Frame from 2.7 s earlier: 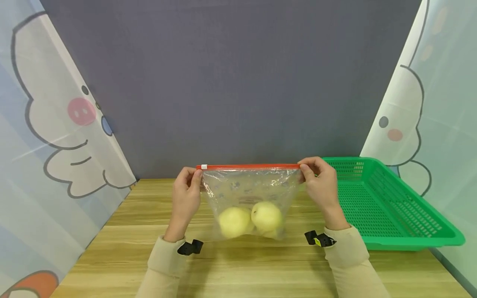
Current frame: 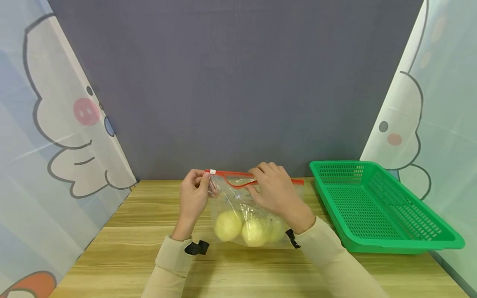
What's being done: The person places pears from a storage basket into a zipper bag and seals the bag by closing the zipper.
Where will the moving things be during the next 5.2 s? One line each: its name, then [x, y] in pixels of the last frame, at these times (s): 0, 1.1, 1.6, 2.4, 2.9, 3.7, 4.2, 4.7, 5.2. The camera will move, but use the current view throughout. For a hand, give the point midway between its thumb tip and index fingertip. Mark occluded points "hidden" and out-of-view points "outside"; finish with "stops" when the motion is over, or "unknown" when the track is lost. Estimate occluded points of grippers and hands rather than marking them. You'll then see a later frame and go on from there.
right hand: [249, 183] [218, 178] [214, 179] [217, 179] [227, 178] [230, 178] [233, 179] [237, 179] [233, 179]

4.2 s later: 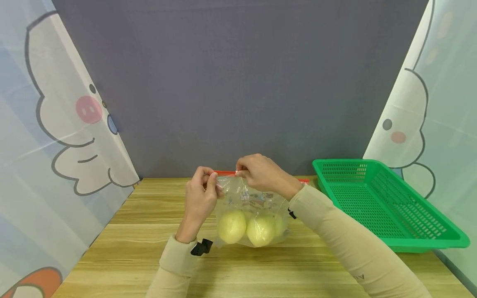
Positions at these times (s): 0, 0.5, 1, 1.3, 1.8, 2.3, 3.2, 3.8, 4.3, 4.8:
right hand: [236, 177] [239, 177] [235, 177] [234, 178] [242, 174] [243, 173] [250, 172] [256, 171] [260, 171] [266, 170]

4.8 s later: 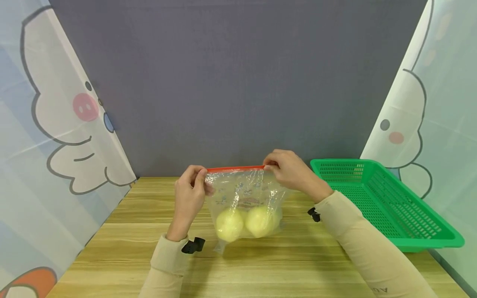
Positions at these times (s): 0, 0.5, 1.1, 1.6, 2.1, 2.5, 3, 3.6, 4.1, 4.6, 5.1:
right hand: [264, 170] [267, 171] [271, 169] [275, 169] [278, 169] [280, 169] [285, 169] [288, 169] [291, 169] [294, 169] [296, 169]

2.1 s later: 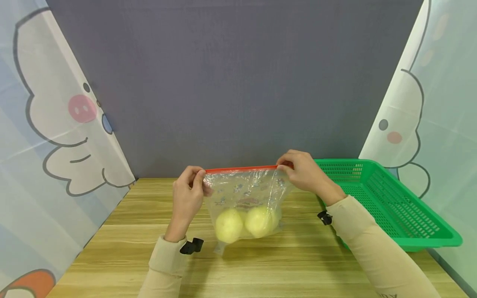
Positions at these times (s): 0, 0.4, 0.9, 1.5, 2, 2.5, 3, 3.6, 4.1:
clear zipper bag of pears: [247, 204] [247, 204] [247, 204] [246, 204] [247, 204] [247, 204] [247, 204] [248, 205] [254, 188]
left hand: [203, 174] [203, 174] [203, 174] [203, 174] [203, 174] [202, 174] [202, 174] [204, 172] [210, 157]
right hand: [278, 170] [279, 169] [284, 170] [287, 170] [290, 170] [293, 169] [295, 169] [294, 172] [297, 157]

